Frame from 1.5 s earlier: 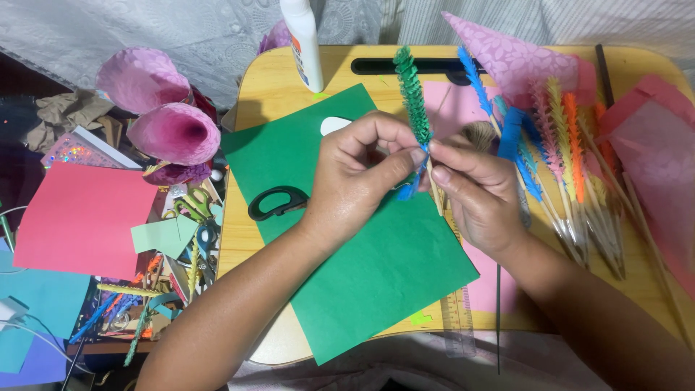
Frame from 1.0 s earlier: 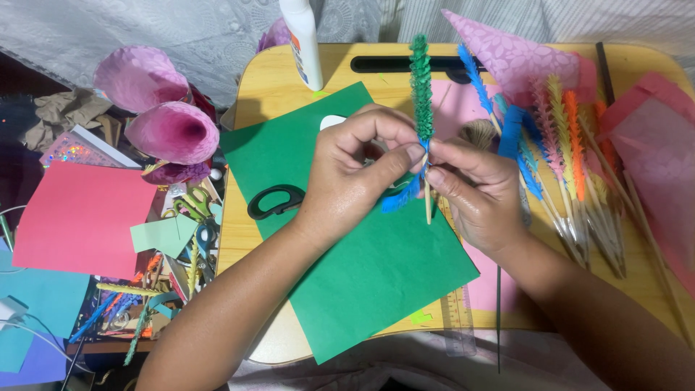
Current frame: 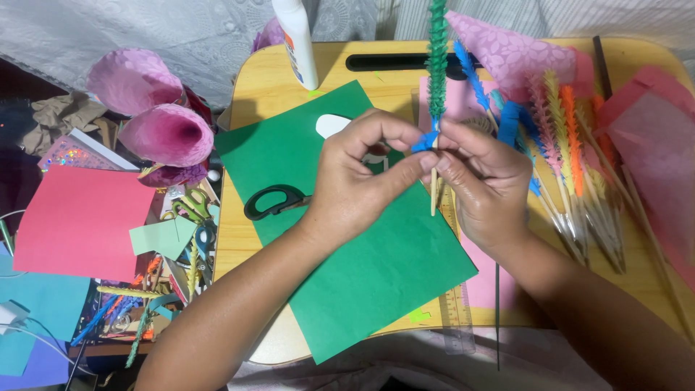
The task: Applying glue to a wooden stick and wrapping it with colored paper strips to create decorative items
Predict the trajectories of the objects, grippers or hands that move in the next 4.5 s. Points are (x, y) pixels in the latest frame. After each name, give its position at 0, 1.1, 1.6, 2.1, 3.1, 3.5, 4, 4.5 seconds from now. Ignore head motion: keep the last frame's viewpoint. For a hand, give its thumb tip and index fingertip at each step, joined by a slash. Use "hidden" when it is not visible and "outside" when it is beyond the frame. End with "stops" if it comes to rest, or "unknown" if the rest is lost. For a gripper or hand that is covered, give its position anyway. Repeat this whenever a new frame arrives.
wooden stick with green paper fringe: (437, 105) (435, 114) (434, 113) (431, 114) (424, 118) stops
blue fringed paper strip: (421, 144) (396, 139) (393, 138) (386, 138) (383, 144) (384, 148) (395, 151) (398, 155)
left hand: (434, 158)/(422, 144) (421, 145)/(413, 141) (416, 140)/(411, 139) (413, 137)/(406, 141) (414, 141)/(404, 149) (413, 145)/(405, 150) (411, 146)/(407, 148) (410, 148)/(406, 154)
right hand: (436, 161)/(446, 127) (426, 166)/(439, 123) (423, 165)/(444, 141) (422, 168)/(439, 141) (421, 173)/(432, 143) (421, 174)/(432, 147) (423, 172)/(435, 146) (424, 173)/(438, 149)

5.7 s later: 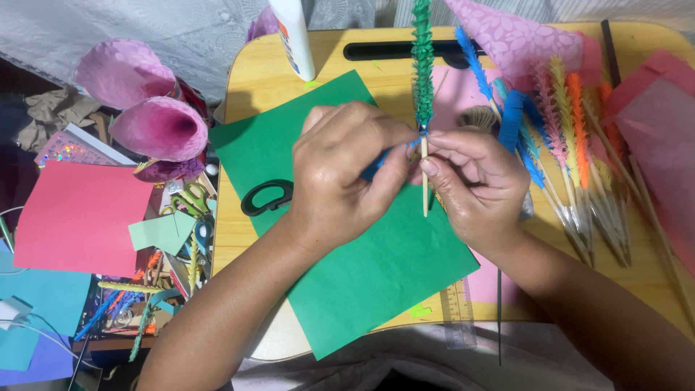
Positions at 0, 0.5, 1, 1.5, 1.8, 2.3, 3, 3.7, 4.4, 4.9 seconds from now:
blue fringed paper strip: (378, 163) (378, 143) (376, 138) (376, 142) (374, 142) (414, 131) (381, 149) (390, 145) stops
left hand: (409, 138)/(416, 140) (410, 132)/(404, 135) (409, 124)/(400, 130) (409, 127)/(399, 134) (406, 125)/(393, 130) (410, 134)/(402, 137) (407, 131)/(394, 129) (412, 137)/(401, 127) (412, 137)/(394, 116) (410, 137)/(398, 115)
right hand: (424, 165)/(434, 141) (422, 162)/(430, 140) (422, 160)/(430, 138) (420, 161)/(425, 138) (420, 163)/(425, 138) (422, 164)/(429, 138) (421, 167)/(425, 145) (423, 163)/(442, 139) (421, 161)/(447, 137) (426, 154)/(449, 150)

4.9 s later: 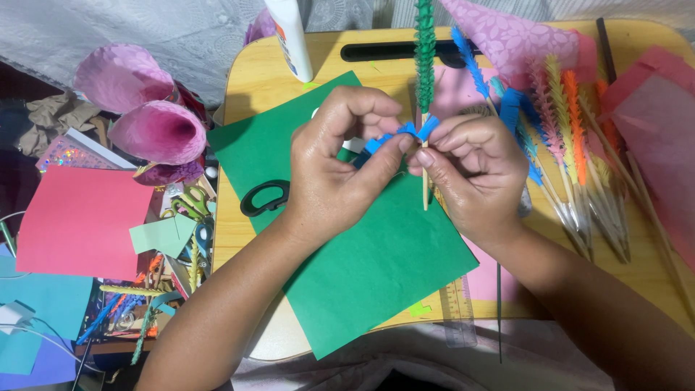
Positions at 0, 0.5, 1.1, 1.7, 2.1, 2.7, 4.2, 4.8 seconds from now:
wooden stick with green paper fringe: (425, 101) (429, 102) (424, 102) (425, 102) (425, 103) (425, 105) (438, 109) (437, 110)
blue fringed paper strip: (384, 141) (391, 138) (385, 140) (394, 133) (391, 133) (391, 134) (399, 134) (401, 133)
left hand: (406, 136)/(393, 115) (420, 148)/(405, 107) (420, 145)/(397, 101) (416, 143)/(397, 102) (412, 140)/(393, 103) (414, 143)/(393, 105) (421, 144)/(397, 98) (419, 142)/(399, 99)
right hand: (423, 153)/(446, 149) (424, 153)/(441, 141) (418, 154)/(451, 130) (418, 162)/(444, 135) (417, 162)/(444, 137) (418, 160)/(435, 135) (447, 146)/(451, 124) (439, 147)/(444, 121)

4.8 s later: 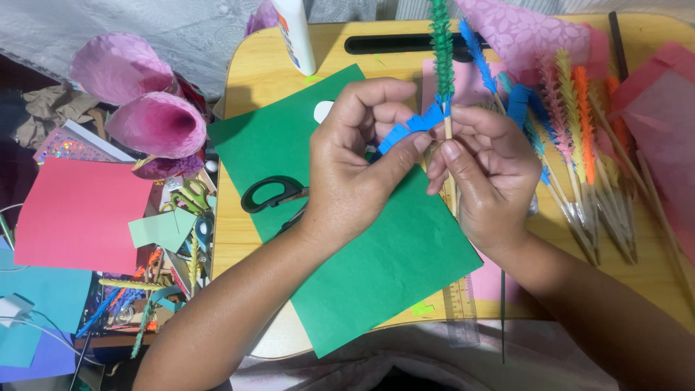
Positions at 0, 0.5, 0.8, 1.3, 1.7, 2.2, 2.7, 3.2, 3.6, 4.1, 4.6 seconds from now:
wooden stick with green paper fringe: (446, 104) (443, 105) (441, 105) (448, 101) (445, 100) (434, 102) (429, 102) (427, 106) (427, 103) (438, 97) (436, 100)
blue fringed paper strip: (409, 128) (409, 130) (406, 133) (453, 133) (445, 141) (426, 161) (419, 151) (412, 158) (409, 160) (411, 131) (399, 128)
left hand: (428, 138)/(408, 92) (426, 140)/(426, 118) (426, 138)/(432, 117) (440, 154)/(446, 138) (423, 136)/(434, 128) (424, 130)/(423, 119) (423, 131)/(423, 128) (421, 130)/(418, 133) (422, 126)/(418, 131) (426, 135)/(416, 136) (423, 135)/(416, 112)
right hand: (447, 143)/(453, 116) (447, 147)/(452, 118) (446, 148)/(453, 119) (452, 142)/(461, 110) (454, 147)/(454, 114) (451, 153)/(444, 122) (432, 156)/(435, 126) (429, 162)/(438, 131) (427, 161)/(435, 127) (434, 150)/(446, 119) (432, 150)/(445, 119)

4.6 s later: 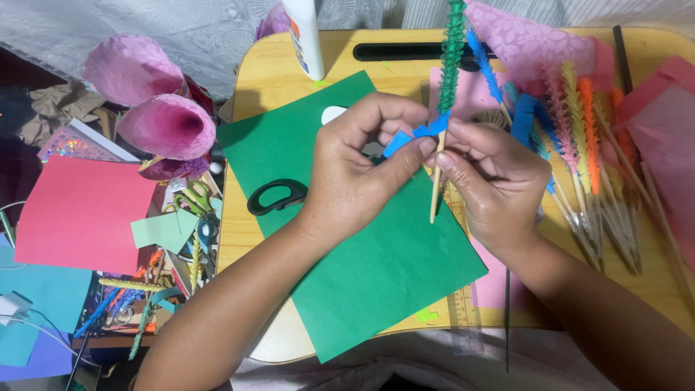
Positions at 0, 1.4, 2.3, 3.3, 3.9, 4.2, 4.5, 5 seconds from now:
wooden stick with green paper fringe: (444, 109) (431, 111) (428, 114) (430, 112) (431, 111) (431, 113) (451, 105) (445, 108)
blue fringed paper strip: (409, 136) (396, 143) (393, 149) (396, 149) (397, 147) (396, 150) (394, 144) (383, 202)
left hand: (433, 144)/(427, 121) (425, 139)/(423, 142) (425, 139)/(416, 148) (425, 139)/(423, 144) (431, 141)/(425, 143) (429, 140)/(421, 147) (423, 137)/(415, 144) (428, 182)/(414, 150)
right hand: (439, 158)/(453, 128) (431, 159)/(441, 137) (430, 160)/(439, 142) (435, 157)/(442, 139) (434, 155)/(444, 137) (437, 153)/(444, 135) (450, 139)/(463, 116) (443, 141)/(453, 117)

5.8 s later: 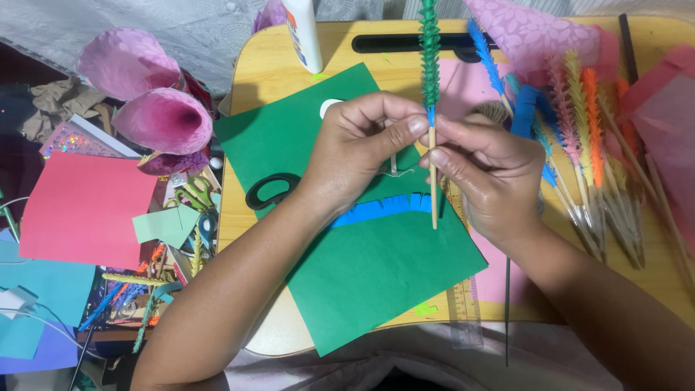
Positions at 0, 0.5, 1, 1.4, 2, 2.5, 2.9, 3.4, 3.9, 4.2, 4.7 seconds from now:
wooden stick with green paper fringe: (431, 111) (433, 109) (430, 108) (430, 110) (429, 110) (426, 110) (445, 105) (450, 96) (454, 91) (455, 91) (462, 90)
white glue bottle: (302, 29) (302, 29) (302, 29) (302, 29) (302, 29) (302, 29) (302, 29) (302, 29) (302, 29) (306, 12) (299, 7)
left hand: (422, 125)/(426, 121) (426, 125)/(432, 119) (428, 128)/(425, 124) (422, 123)/(430, 124) (427, 125)/(427, 127) (423, 123)/(427, 125) (404, 100)/(416, 100) (280, 33)/outside (338, 44)/outside (334, 32)/outside (321, 25)/(300, 15)
right hand: (432, 155)/(439, 123) (432, 152)/(444, 119) (428, 154)/(438, 127) (428, 156)/(446, 122) (429, 152)/(440, 129) (427, 153)/(438, 130) (437, 137)/(466, 108) (441, 136)/(475, 112) (443, 135)/(471, 113) (450, 131)/(474, 115) (458, 129)/(471, 104)

